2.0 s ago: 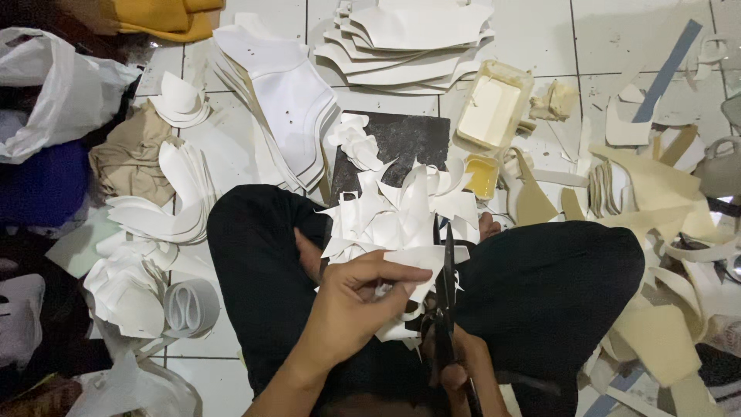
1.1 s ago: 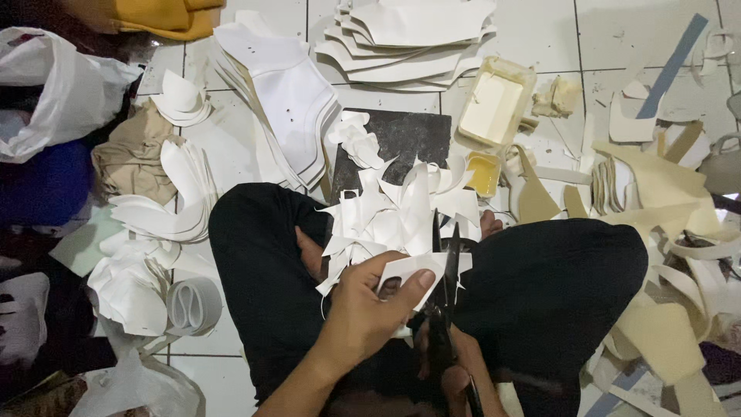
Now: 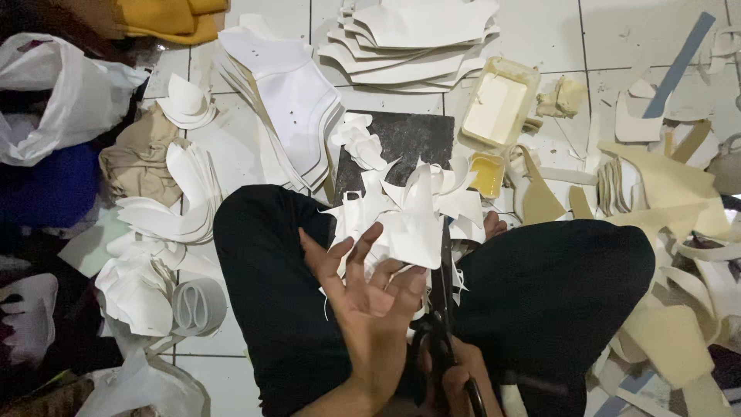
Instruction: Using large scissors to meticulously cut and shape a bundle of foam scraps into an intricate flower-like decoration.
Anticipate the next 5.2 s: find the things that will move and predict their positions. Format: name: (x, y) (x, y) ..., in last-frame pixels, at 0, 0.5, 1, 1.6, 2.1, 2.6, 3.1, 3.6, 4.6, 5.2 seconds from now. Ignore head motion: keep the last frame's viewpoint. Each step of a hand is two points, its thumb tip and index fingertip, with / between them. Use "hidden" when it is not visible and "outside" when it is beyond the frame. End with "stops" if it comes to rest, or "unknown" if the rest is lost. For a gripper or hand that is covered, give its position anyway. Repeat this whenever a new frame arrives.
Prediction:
large black scissors: (441, 315) (436, 317) (434, 318) (436, 317) (439, 311) (440, 313) (441, 321) (454, 319) (491, 320) (523, 261)
white foam scrap with hole: (415, 243) (427, 247) (422, 252) (418, 252) (431, 263) (419, 261) (411, 265) (374, 238) hidden hidden
left hand: (419, 283)/(363, 254) (426, 277)/(413, 262) (418, 276)/(409, 252) (416, 273)/(412, 249) (422, 289)/(428, 266) (401, 275)/(420, 263) (395, 271)/(414, 266) (378, 234)/(376, 228) (434, 259)/(432, 246) (396, 255)/(397, 242)
right hand: (431, 359)/(428, 368) (442, 366)/(400, 329) (440, 371)/(418, 360) (434, 370)/(433, 365) (448, 361)/(423, 351) (449, 356)/(439, 370) (447, 352)/(447, 369) (458, 354)/(448, 358) (488, 359)/(477, 358) (444, 303)/(465, 302)

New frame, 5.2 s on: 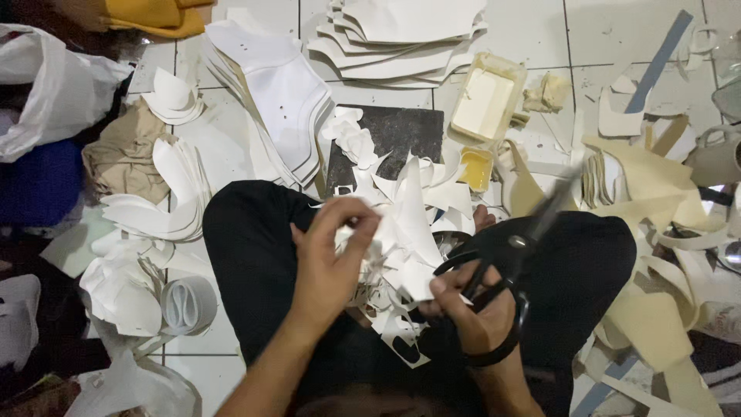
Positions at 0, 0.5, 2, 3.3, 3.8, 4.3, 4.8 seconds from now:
large black scissors: (512, 249) (431, 305) (425, 314) (425, 294) (428, 295) (428, 305) (433, 304)
small pointed white foam scrap: (411, 278) (368, 208) (401, 230) (409, 255) (410, 256) (393, 247) (391, 227)
left hand: (388, 245)/(389, 232) (375, 229)/(365, 205) (404, 249)/(400, 220) (410, 248)/(410, 236) (412, 252)/(410, 239) (406, 249)/(398, 228) (370, 225)/(365, 227)
right hand: (436, 292)/(456, 291) (437, 348)/(405, 331) (434, 367)/(411, 346) (433, 335)/(405, 327) (443, 344)/(412, 348) (428, 324)/(432, 345) (440, 331)/(438, 352)

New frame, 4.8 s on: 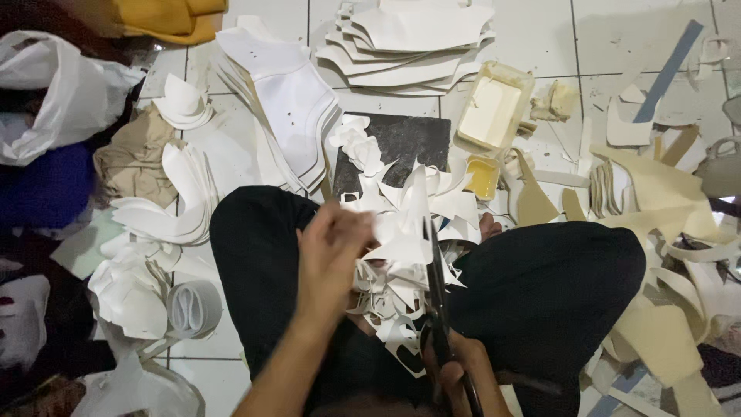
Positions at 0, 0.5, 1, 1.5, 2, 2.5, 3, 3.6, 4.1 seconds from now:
small pointed white foam scrap: (398, 237) (408, 248) (408, 241) (415, 242) (416, 247) (423, 263) (420, 258) (407, 259) (403, 264)
left hand: (377, 234)/(372, 236) (416, 263)/(409, 249) (411, 256)/(400, 242) (413, 257)/(408, 234) (419, 267)/(415, 237) (427, 270)/(417, 280) (420, 265)/(416, 271) (418, 259)/(416, 265) (414, 264)/(408, 267)
right hand: (445, 340)/(442, 361) (432, 348)/(407, 347) (428, 340)/(416, 356) (432, 363)/(423, 359) (429, 339)/(426, 358) (447, 359)/(417, 356) (432, 343)/(429, 352) (440, 348)/(445, 363) (436, 341)/(433, 352)

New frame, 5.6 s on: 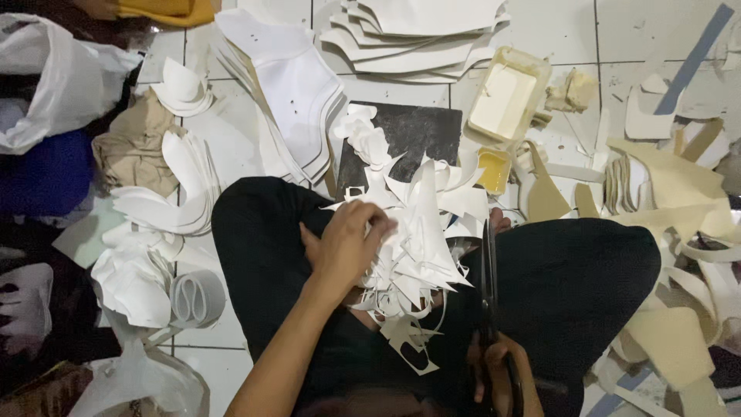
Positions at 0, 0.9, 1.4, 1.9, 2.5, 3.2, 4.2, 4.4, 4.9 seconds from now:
large black scissors: (489, 315) (481, 317) (489, 314) (471, 320) (437, 324) (454, 312) (455, 325) (452, 321) (472, 298)
large tapered white foam scrap: (424, 226) (424, 226) (429, 233) (426, 233) (380, 293) (399, 247) hidden hidden hidden
small rectangular white foam piece: hidden hidden hidden hidden hidden hidden (423, 263) (424, 263) (422, 347)
left hand: (392, 230)/(382, 226) (407, 246)/(395, 222) (436, 226)/(406, 205) (423, 232)/(419, 234) (409, 269)/(404, 274) (397, 228)/(389, 204) (442, 264)/(428, 284) (443, 265)/(432, 286) (429, 389)/(425, 344)
right hand: (498, 337)/(471, 364) (487, 343)/(464, 361) (491, 341)/(468, 366) (473, 353)/(461, 359) (446, 364)/(420, 342) (460, 341)/(453, 345) (457, 367)/(436, 338) (455, 363)/(442, 351) (430, 359)/(439, 350)

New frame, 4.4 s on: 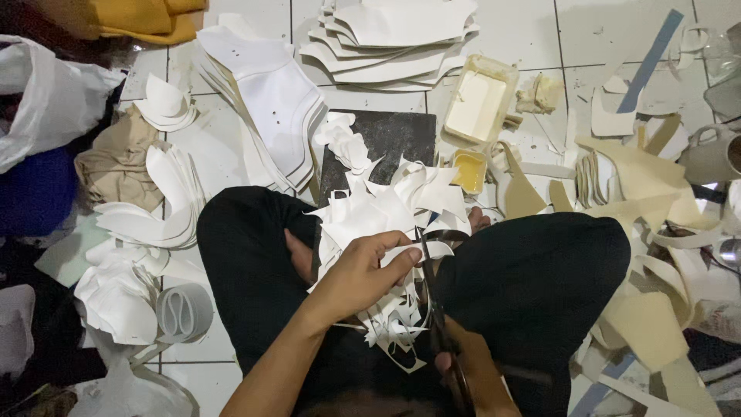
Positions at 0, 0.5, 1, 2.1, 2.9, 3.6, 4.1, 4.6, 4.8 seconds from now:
large black scissors: (435, 315) (451, 289) (450, 275) (427, 320) (433, 322) (432, 322) (434, 319) (433, 319) (431, 312)
small rectangular white foam piece: (401, 255) (403, 337) (367, 234) (403, 244) (406, 243) (408, 247) (409, 247) (408, 249) (410, 256)
left hand: (418, 255)/(410, 276) (410, 376)/(405, 333) (385, 270)/(384, 252) (406, 271)/(404, 244) (410, 270)/(406, 242) (410, 270)/(408, 243) (408, 269)/(406, 242) (410, 268)/(404, 238) (415, 280)/(411, 243)
right hand: (440, 356)/(427, 345) (412, 349)/(421, 341) (426, 307)/(424, 308) (418, 347)/(408, 351) (428, 345)/(421, 351) (430, 347)/(428, 353) (432, 358)/(428, 351) (428, 361)/(423, 363) (430, 351)/(426, 347)

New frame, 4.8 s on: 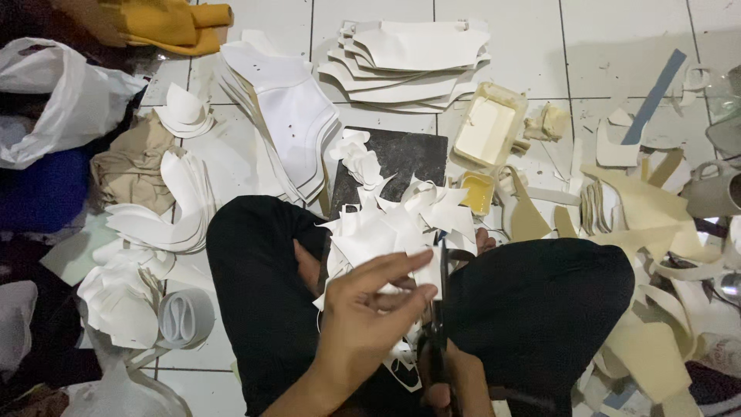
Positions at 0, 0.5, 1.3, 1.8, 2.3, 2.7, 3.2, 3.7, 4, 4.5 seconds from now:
small rectangular white foam piece: (427, 272) (423, 286) (424, 287) (416, 274) (415, 272) (418, 281) (424, 268) (421, 262) stops
left hand: (431, 296)/(428, 260) (428, 287)/(411, 279) (427, 290)/(413, 300) (422, 279)/(418, 284) (421, 279)/(419, 277) (429, 290)/(421, 301) (422, 280)/(406, 282) (420, 282)/(415, 264) (419, 281)/(414, 261) (418, 284)/(414, 249)
right hand: (434, 370)/(430, 366) (434, 372)/(426, 372) (432, 372)/(426, 370) (435, 369)/(432, 382) (430, 394)/(432, 390) (430, 367)/(426, 371) (430, 382)/(430, 376) (436, 378)/(427, 381) (433, 381)/(432, 380) (429, 380)/(433, 376)

